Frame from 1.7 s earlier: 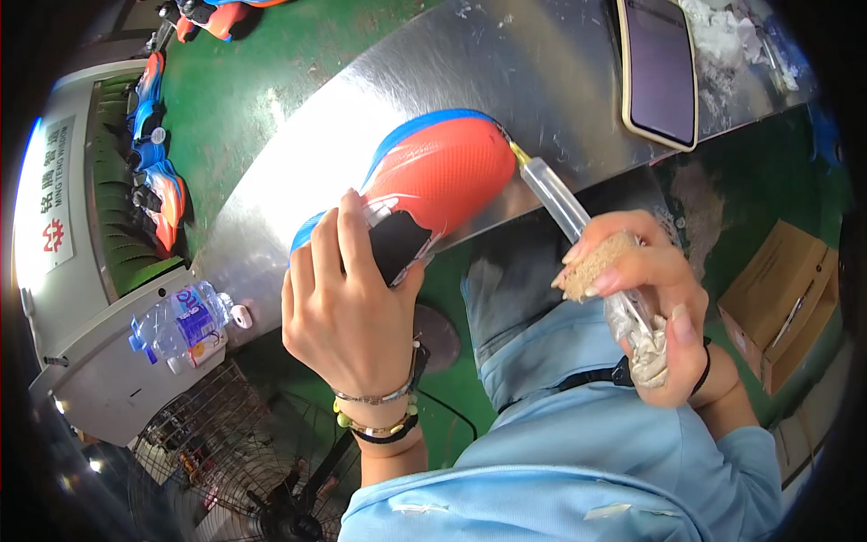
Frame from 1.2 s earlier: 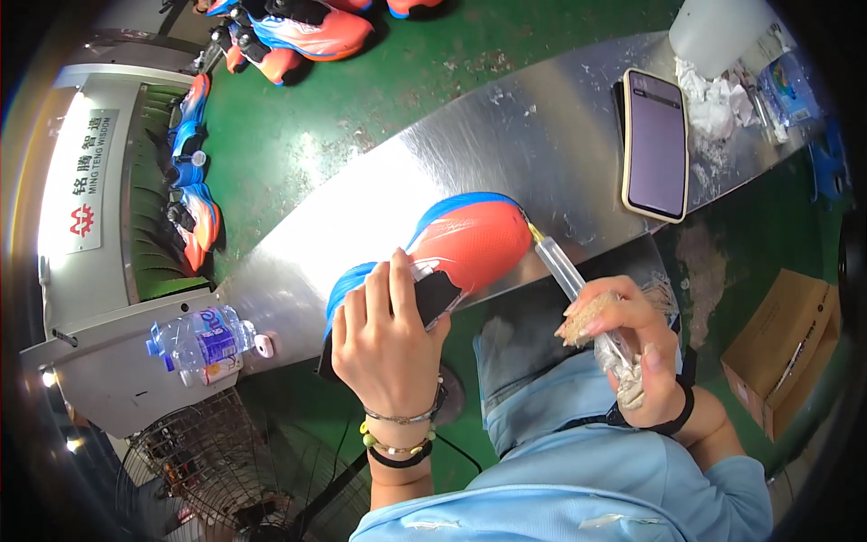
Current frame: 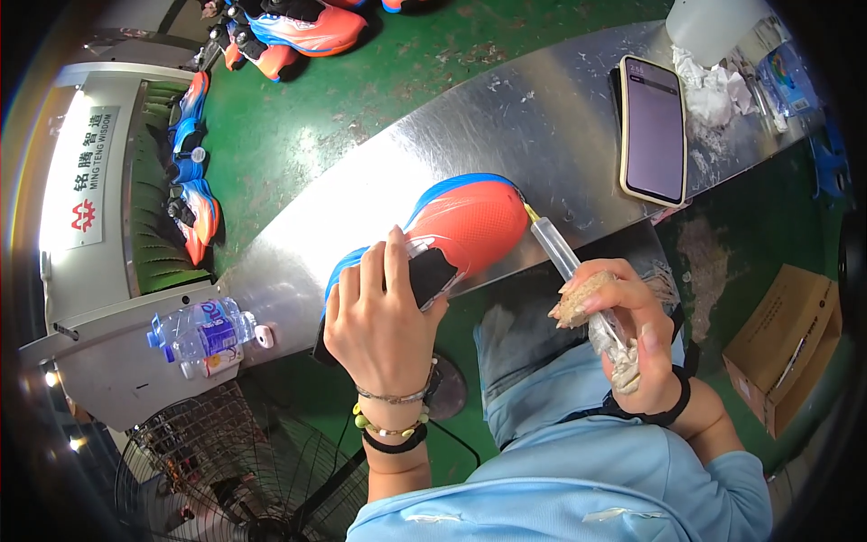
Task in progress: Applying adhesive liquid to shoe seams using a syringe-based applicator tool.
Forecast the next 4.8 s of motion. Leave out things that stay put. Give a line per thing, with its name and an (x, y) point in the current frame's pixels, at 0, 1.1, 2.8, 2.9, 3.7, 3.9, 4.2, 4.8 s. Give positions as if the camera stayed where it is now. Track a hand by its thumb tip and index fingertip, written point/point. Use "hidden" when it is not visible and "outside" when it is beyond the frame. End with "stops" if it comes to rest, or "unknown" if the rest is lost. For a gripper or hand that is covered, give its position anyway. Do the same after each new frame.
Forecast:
coral and blue sneaker: (431, 247) (428, 248) (420, 266) (421, 267) (435, 254) (434, 252) (437, 252) (442, 249)
syringe with padded grip: (580, 282) (577, 288) (514, 163) (517, 166) (507, 161) stops
left hand: (430, 290)/(397, 234) (428, 291)/(396, 237) (443, 293)/(415, 250) (442, 294)/(414, 251) (434, 301)/(402, 248) stops
right hand: (646, 333)/(583, 299) (645, 340)/(578, 304) (530, 178)/(528, 127) (530, 179)/(527, 128) (530, 186)/(508, 130) stops

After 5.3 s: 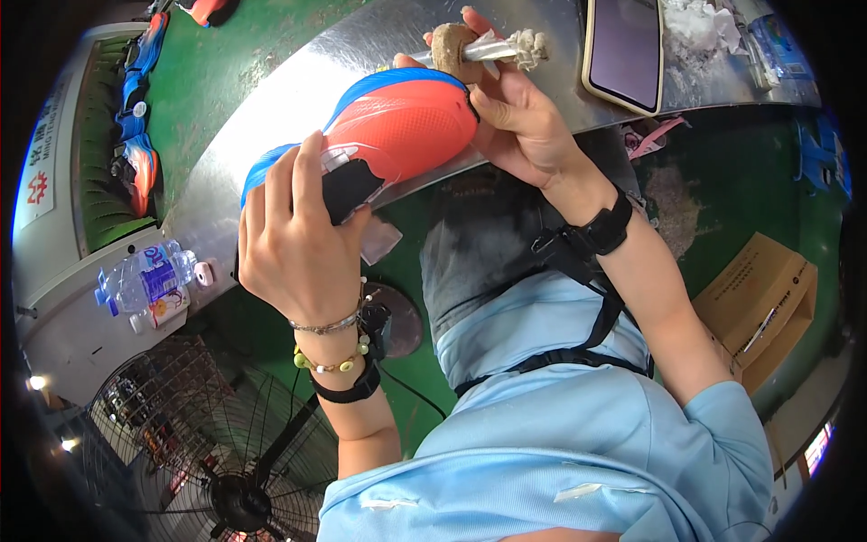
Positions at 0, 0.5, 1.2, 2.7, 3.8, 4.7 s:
coral and blue sneaker: (368, 146) (369, 153) (372, 159) (348, 155) (340, 169) (343, 168)
syringe with padded grip: (461, 53) (464, 54) (469, 66) (475, 66) (477, 75) (478, 73)
left hand: (349, 207)/(318, 141) (351, 213)/(319, 144) (368, 211)/(321, 157) (377, 189)/(309, 151) (361, 214)/(323, 154) (365, 213)/(322, 154)
right hand: (475, 92)/(466, 13) (478, 102)/(469, 13) (485, 120)/(466, 28) (469, 110)/(465, 37) (467, 121)/(471, 47) (471, 120)/(472, 44)

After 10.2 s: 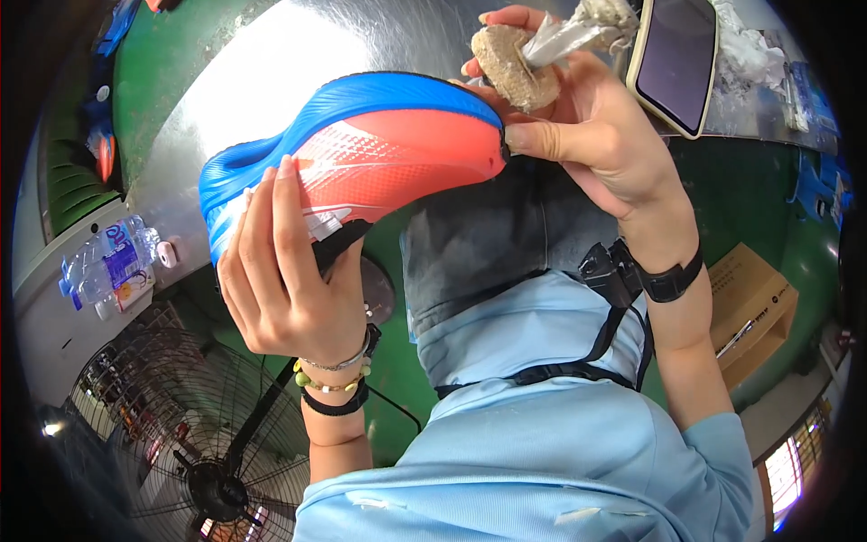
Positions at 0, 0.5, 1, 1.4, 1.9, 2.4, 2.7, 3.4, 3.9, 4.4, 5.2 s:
coral and blue sneaker: (349, 163) (355, 155) (358, 161) (363, 165) (372, 162) (376, 161) (376, 160) (378, 159) (380, 156) (381, 151) (370, 153)
syringe with padded grip: (523, 60) (536, 72) (796, 148) (782, 175) (671, 294) (650, 278) (644, 282) (631, 300) (625, 305) (627, 305) (681, 332)
left hand: (370, 196)/(286, 165) (360, 192)/(282, 166) (357, 199)/(280, 169) (362, 199)/(286, 173) (371, 203)/(292, 180) (391, 206)/(289, 183) (387, 202)/(289, 181) (382, 203)/(289, 181) (374, 197)/(288, 177) (365, 193)/(287, 173) (360, 194)/(278, 173)
right hand: (505, 142)/(480, 29) (507, 138)/(503, 27) unknown

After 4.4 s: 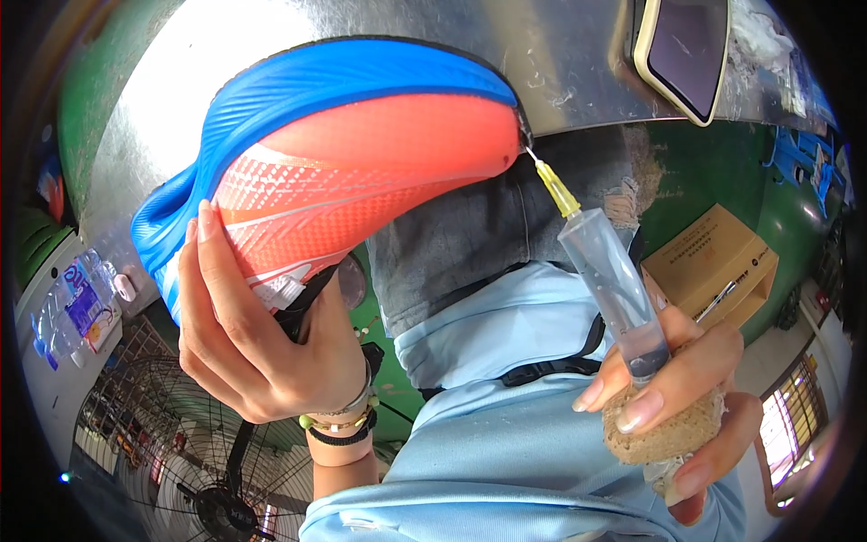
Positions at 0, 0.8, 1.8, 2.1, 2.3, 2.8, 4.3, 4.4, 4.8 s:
coral and blue sneaker: (318, 163) (305, 167) (266, 140) (265, 139) (267, 129) (269, 125) (270, 90) (274, 90) (381, 380)
syringe with padded grip: (634, 332) (682, 337) outside outside outside outside outside outside hidden
left hand: (306, 218)/(204, 218) (300, 221)/(194, 219) (263, 229)/(176, 145) (270, 228)/(188, 138) (266, 227)/(185, 139) (266, 224)/(181, 135) (200, 196)/(160, 60) (202, 205)/(151, 58) (237, 348)/(41, 217)
right hand: (659, 518)/(666, 486) (705, 537)/(729, 509) unknown

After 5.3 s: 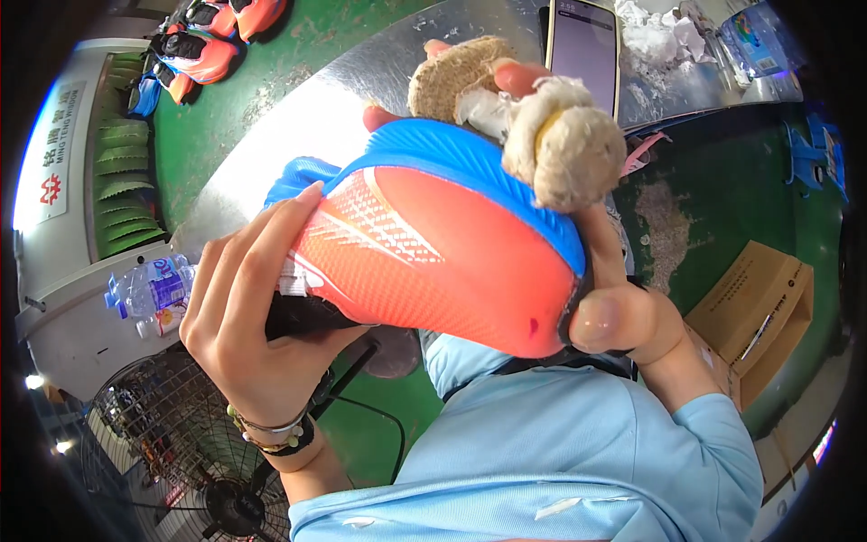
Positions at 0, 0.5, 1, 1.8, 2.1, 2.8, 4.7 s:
coral and blue sneaker: (420, 244) (417, 272) (414, 309) (261, 145) (187, 143) (161, 99) (145, 108)
syringe with padded grip: (481, 98) (511, 124) (530, 171) (454, 23) (458, 70) (454, 86) (597, 44)
coral and blue sneaker: (259, 14) (259, 14) (259, 14) (259, 14) (259, 14) (259, 14) (247, 28)
left hand: (371, 289)/(297, 196) (380, 296)/(297, 211) (401, 319)/(292, 230) (283, 211)/(228, 141) (182, 170)/(174, 135) (180, 89)/(178, 80) (350, 93)/outside
right hand: (584, 324)/(508, 47) (596, 377)/(488, 68) (571, 468)/(517, 97) (519, 115)/outside (511, 187)/(469, 77) (459, 177)/(466, 106) unknown

